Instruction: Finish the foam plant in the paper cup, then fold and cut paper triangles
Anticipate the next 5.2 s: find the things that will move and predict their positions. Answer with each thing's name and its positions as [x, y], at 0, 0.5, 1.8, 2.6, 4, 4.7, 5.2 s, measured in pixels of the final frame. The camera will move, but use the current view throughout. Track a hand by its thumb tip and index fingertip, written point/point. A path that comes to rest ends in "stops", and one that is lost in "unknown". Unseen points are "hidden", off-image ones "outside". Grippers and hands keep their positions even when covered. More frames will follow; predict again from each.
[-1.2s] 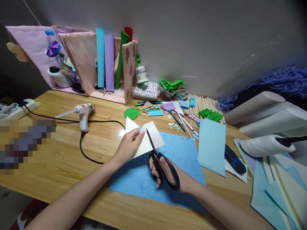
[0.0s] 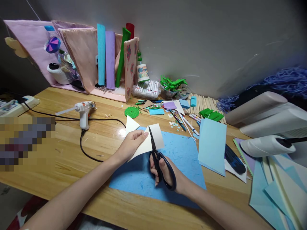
black scissors: [158, 160] [158, 159] [183, 144] [214, 146] [225, 149] [204, 151] [204, 151]
folded cream paper triangle: [143, 143] [144, 143] [131, 130] [132, 127] stops
small cream paper strip: hidden [157, 136] [157, 140] [175, 111] hidden [171, 117] [171, 117]
light blue paper sheet: [212, 146] [212, 146] [212, 146] [212, 146] [192, 119] [168, 159] [160, 161]
left hand: [150, 133]/[147, 141] [151, 133]/[148, 142] [158, 143]/[157, 128] [182, 116]/[180, 107] [202, 118]/[192, 115] [168, 146]/[169, 141] [159, 138]/[165, 141]
right hand: [159, 159]/[152, 167] [158, 159]/[154, 166] [183, 147]/[186, 150] [207, 146]/[207, 150] [217, 149]/[221, 152] [174, 141]/[170, 129] [170, 149]/[161, 133]

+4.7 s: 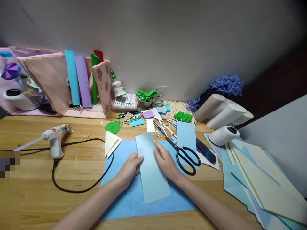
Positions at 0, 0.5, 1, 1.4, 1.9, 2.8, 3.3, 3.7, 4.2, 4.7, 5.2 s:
light blue paper sheet: [152, 169] [144, 173] [142, 181] [139, 182] [139, 184] [142, 185] stops
left hand: [149, 156]/[150, 151] [140, 151]/[146, 152] [147, 155]/[145, 159] [147, 159]/[140, 151] [149, 163]/[138, 154] [149, 161]/[145, 159] [151, 164]/[146, 160] [152, 165]/[146, 159] [152, 167]/[146, 159] [151, 163]/[146, 162] [151, 165]/[145, 161]
right hand: [154, 149]/[149, 138] [154, 157]/[142, 144] [146, 154]/[148, 153] [147, 155]/[151, 157] [148, 153]/[151, 158] [151, 147]/[153, 153] [153, 144]/[153, 146] [154, 143]/[152, 145] [153, 144]/[151, 145] [150, 150]/[149, 146] [149, 153]/[147, 147]

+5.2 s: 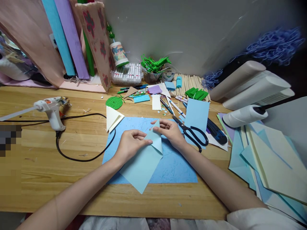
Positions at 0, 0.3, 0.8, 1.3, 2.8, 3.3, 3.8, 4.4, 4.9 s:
light blue paper sheet: [143, 161] [142, 161] [141, 161] [141, 161] [137, 154] [138, 154] [138, 152] [139, 150] [139, 146]
left hand: [155, 142]/[148, 138] [153, 142]/[147, 136] [153, 142]/[148, 135] [152, 139]/[148, 137] [141, 130]/[140, 131] [143, 131]/[142, 132] [143, 128]/[142, 130] [142, 126]/[140, 129] [139, 123]/[136, 130]
right hand: [153, 130]/[151, 124] [150, 139]/[148, 130] [152, 140]/[149, 130] [151, 139]/[149, 130] [142, 127]/[144, 123] [147, 118]/[145, 117] [150, 119]/[148, 124] [147, 127]/[156, 132] [145, 128]/[149, 131]

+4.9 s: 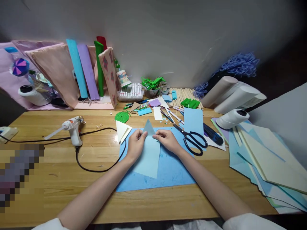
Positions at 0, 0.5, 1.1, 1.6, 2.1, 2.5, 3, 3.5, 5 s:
black scissors: [189, 137] [189, 137] [189, 137] [189, 140] [187, 138] [185, 135] [163, 152] stops
light blue paper sheet: [149, 153] [160, 159] [168, 159] [164, 140] [158, 124] [144, 117] [138, 117] [153, 118] [159, 122]
dark pen with blue tip: hidden hidden hidden hidden hidden [175, 100] [155, 121] stops
left hand: [147, 133]/[145, 139] [151, 136]/[149, 139] [151, 140]/[149, 142] [151, 142]/[151, 144] [150, 137]/[147, 134] [138, 128]/[137, 128] [130, 127]/[132, 129] [140, 129]/[141, 134] [145, 133]/[145, 138]
right hand: [153, 137]/[156, 139] [155, 140]/[154, 142] [163, 139]/[162, 142] [184, 132]/[183, 134] [193, 146]/[194, 140] [181, 132]/[180, 140] [168, 138]/[155, 161] [163, 148]/[153, 163] [159, 151]/[156, 160]

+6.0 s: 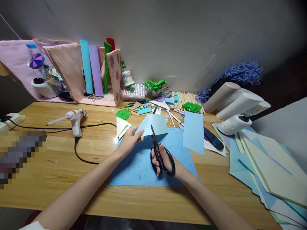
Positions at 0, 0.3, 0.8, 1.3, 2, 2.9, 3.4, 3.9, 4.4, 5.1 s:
black scissors: [158, 152] [159, 152] [158, 152] [159, 151] [160, 149] [162, 147] [162, 146] [160, 147] [157, 152] [157, 151]
light blue paper sheet: [155, 125] [156, 125] [156, 125] [159, 127] [164, 130] [168, 131] [169, 131] [168, 128] stops
folded light blue paper triangle: hidden hidden hidden hidden hidden hidden [152, 133] [146, 128] [142, 124] [143, 125]
left hand: [147, 130]/[145, 134] [148, 131]/[146, 135] [149, 131]/[147, 135] [150, 132]/[148, 136] [151, 133]/[147, 139] [152, 136]/[149, 142] [152, 136]/[148, 142] [148, 130]/[146, 135] [143, 127]/[142, 132] [143, 127]/[142, 134]
right hand: [159, 144]/[151, 156] [160, 143]/[152, 156] [158, 145]/[152, 156] [159, 144]/[152, 155] [160, 142]/[154, 153] [162, 141]/[155, 151] [163, 140]/[156, 149] [167, 139]/[153, 153] [162, 146]/[151, 159] [159, 148]/[151, 158]

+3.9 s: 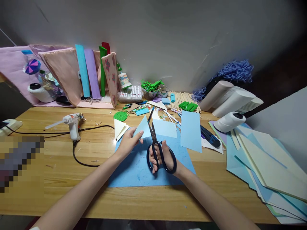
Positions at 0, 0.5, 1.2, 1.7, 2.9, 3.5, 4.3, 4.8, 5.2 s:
black scissors: [156, 147] [154, 152] [154, 151] [153, 151] [154, 151] [156, 148] [185, 128] [186, 133] [187, 135]
light blue paper sheet: [165, 128] [165, 128] [165, 128] [165, 128] [165, 128] [165, 128] [171, 128] [156, 136] [156, 145]
folded light blue paper triangle: [143, 129] [139, 126] [140, 126] [140, 126] [143, 128] [135, 123] [119, 126] stops
left hand: [145, 131]/[144, 136] [140, 128]/[139, 133] [140, 128]/[139, 135] [141, 129]/[139, 137] [145, 131]/[142, 138] [133, 124]/[132, 132] [166, 131]/[163, 122] [152, 130]/[152, 133] [152, 143]/[156, 142]
right hand: [164, 139]/[151, 154] [159, 145]/[149, 159] [156, 148]/[150, 158] [156, 148]/[149, 158] [155, 149]/[150, 157] [165, 134]/[151, 156] [179, 128]/[182, 132] [180, 129]/[182, 131] [160, 137]/[154, 128]

